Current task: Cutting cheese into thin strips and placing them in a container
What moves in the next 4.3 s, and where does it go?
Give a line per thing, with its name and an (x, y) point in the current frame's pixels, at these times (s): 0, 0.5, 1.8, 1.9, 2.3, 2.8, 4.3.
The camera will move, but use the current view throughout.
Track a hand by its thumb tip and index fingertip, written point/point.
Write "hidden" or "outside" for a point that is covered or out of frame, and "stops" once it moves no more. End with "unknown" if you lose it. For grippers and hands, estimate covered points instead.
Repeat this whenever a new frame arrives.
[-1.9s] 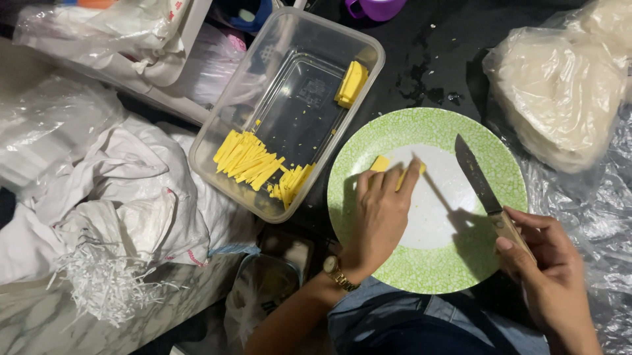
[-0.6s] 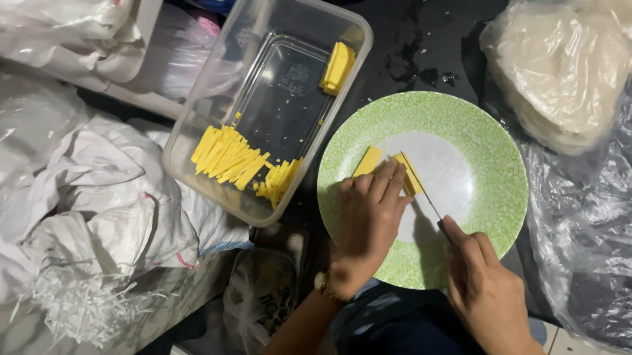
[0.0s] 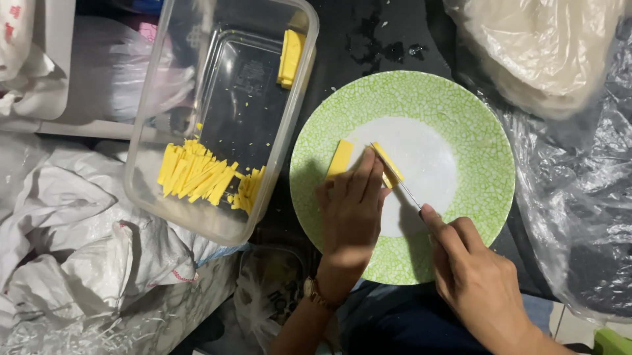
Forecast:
wooden-handled knife: (420, 209) (422, 206) (424, 206) (426, 209) (422, 216) (430, 200) (473, 202)
yellow cheese slice: (386, 166) (386, 167) (375, 168) (375, 168) (366, 173) (373, 172) (388, 188)
thin cheese strip: hidden hidden hidden hidden (385, 168) (394, 153) hidden
left hand: (390, 184)/(379, 158) (389, 183)/(378, 158) (377, 199)/(358, 164) (385, 198)/(349, 160) (387, 187)/(372, 201) (371, 180)/(370, 160) (191, 187)/(185, 172)
right hand: (436, 250)/(427, 209) (444, 248)/(430, 202) (443, 243)/(435, 206) (444, 244)/(436, 214) (445, 247)/(434, 224) (447, 237)/(440, 203) (495, 233)/(484, 207)

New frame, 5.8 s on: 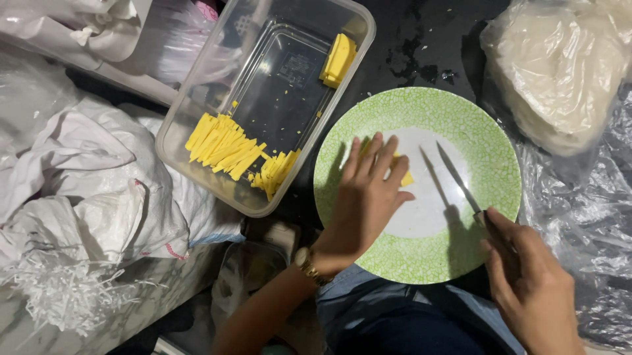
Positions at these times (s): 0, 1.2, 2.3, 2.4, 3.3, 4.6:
wooden-handled knife: (476, 210) (427, 201) (423, 196) (423, 199) stops
left hand: (415, 195)/(405, 157) (364, 176)/(393, 138) (382, 152)/(389, 145) (379, 154)/(391, 144) (389, 203)/(399, 170) (381, 190)/(385, 157)
right hand: (488, 248)/(490, 215) (438, 235)/(437, 202) (436, 234)/(430, 193) (436, 241)/(429, 199) (425, 242)/(428, 204) (432, 238)/(432, 208)

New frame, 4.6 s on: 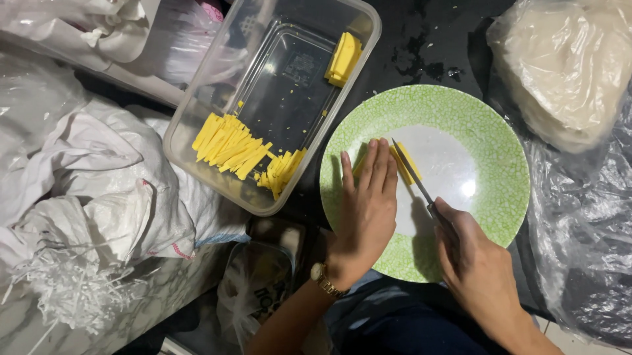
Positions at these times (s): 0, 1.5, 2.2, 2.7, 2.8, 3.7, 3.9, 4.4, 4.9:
wooden-handled knife: (431, 202) (423, 199) (419, 201) (427, 205) (424, 212) (426, 212) (433, 210) (433, 218) (498, 199)
thin cheese strips: hidden hidden hidden hidden (395, 168) (400, 174) (380, 178) (385, 193) (281, 151)
left hand: (388, 189)/(392, 155) (370, 169)/(393, 137) (375, 168)/(394, 138) (392, 193)/(374, 159) (397, 187)/(395, 163) (402, 181)/(401, 160) (377, 166)/(389, 157) (385, 175)/(391, 168) (281, 155)/(297, 157)
right hand: (440, 237)/(440, 207) (429, 236)/(431, 200) (423, 239)/(426, 205) (437, 239)/(440, 210) (434, 247)/(435, 220) (446, 242)/(436, 217) (445, 247)/(445, 217) (452, 253)/(445, 228) (518, 242)/(514, 205)

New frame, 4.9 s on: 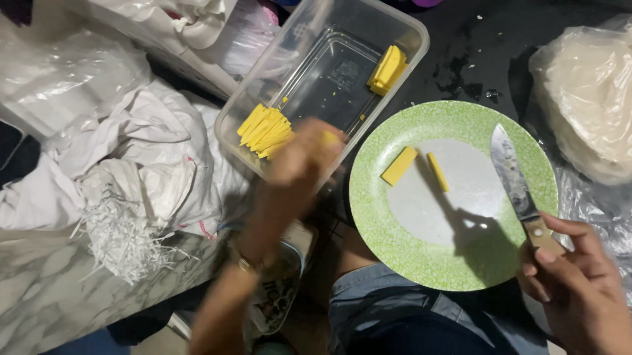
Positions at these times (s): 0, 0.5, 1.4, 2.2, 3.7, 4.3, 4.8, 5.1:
wooden-handled knife: (527, 214) (475, 215) (465, 212) (465, 209) (464, 225) (470, 228) (471, 226) (478, 225)
yellow cheese slice: (437, 172) (437, 172) (443, 175) (442, 175) (446, 178) (424, 195) stops
left hand: (331, 141)/(341, 148) (331, 133)/(326, 114) (410, 172)/(440, 149) (411, 164)/(435, 148) (436, 176)/(441, 163) (440, 180)/(440, 175) (443, 178)/(439, 174) (436, 174)/(440, 176)
right hand: (542, 257)/(543, 222) (479, 249)/(483, 220) (469, 243)/(472, 214) (468, 245)/(472, 209) (474, 254)/(468, 232) (486, 263)/(479, 235) (486, 262)/(479, 235) (494, 263)/(487, 232)

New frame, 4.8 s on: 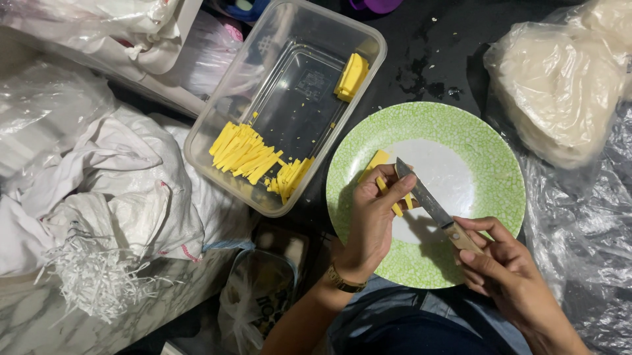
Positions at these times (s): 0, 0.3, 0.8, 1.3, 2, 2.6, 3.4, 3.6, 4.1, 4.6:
wooden-handled knife: (445, 223) (452, 221) (499, 214) (473, 210) (443, 209) (417, 208) stops
yellow cheese slice: (377, 162) (377, 162) (377, 162) (377, 166) (400, 173) (399, 179) (401, 175) stops
left hand: (411, 179)/(407, 176) (403, 177)/(408, 178) (228, 152)/(250, 139) (365, 191)/(367, 164) (403, 203)/(392, 166) (370, 188)/(397, 152) (371, 178)/(395, 150) (372, 176)/(394, 150) (369, 193)/(385, 154) (369, 185)/(391, 155)
right hand: (462, 256)/(453, 230) (470, 257)/(461, 226) (512, 253)/(511, 219) (483, 245)/(486, 216) (450, 240)/(453, 211) (420, 239)/(422, 210) (419, 240)/(418, 205) (416, 244)/(416, 206) (411, 241)/(420, 207) (419, 245)/(421, 208)

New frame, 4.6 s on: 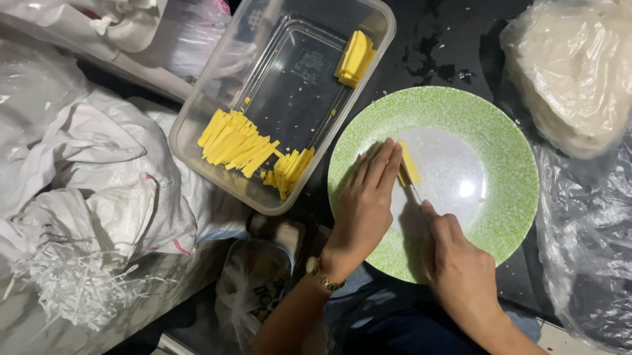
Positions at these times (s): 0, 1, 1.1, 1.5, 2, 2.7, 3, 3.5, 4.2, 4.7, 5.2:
wooden-handled knife: (419, 202) (448, 234) (448, 235) (443, 231) (434, 205) (431, 203) (430, 203) (429, 203) (426, 202) (443, 201) (442, 205)
left hand: (374, 180)/(400, 149) (381, 188)/(403, 161) (379, 189)/(402, 161) (378, 192)/(403, 161) (370, 175)/(401, 137) (370, 176)/(400, 138) (369, 175)/(400, 138) (375, 172)/(402, 137) (382, 166)/(401, 136) (396, 170)/(396, 140) (422, 165)/(419, 153)
right hand: (425, 242)/(427, 203) (459, 276)/(456, 236) (458, 278)/(456, 237) (453, 277)/(450, 234) (439, 244)/(441, 207) (435, 241)/(438, 205) (435, 242)/(437, 206) (435, 241)/(433, 203) (431, 237)/(433, 205) (452, 235)/(455, 202) (454, 242)/(451, 211)

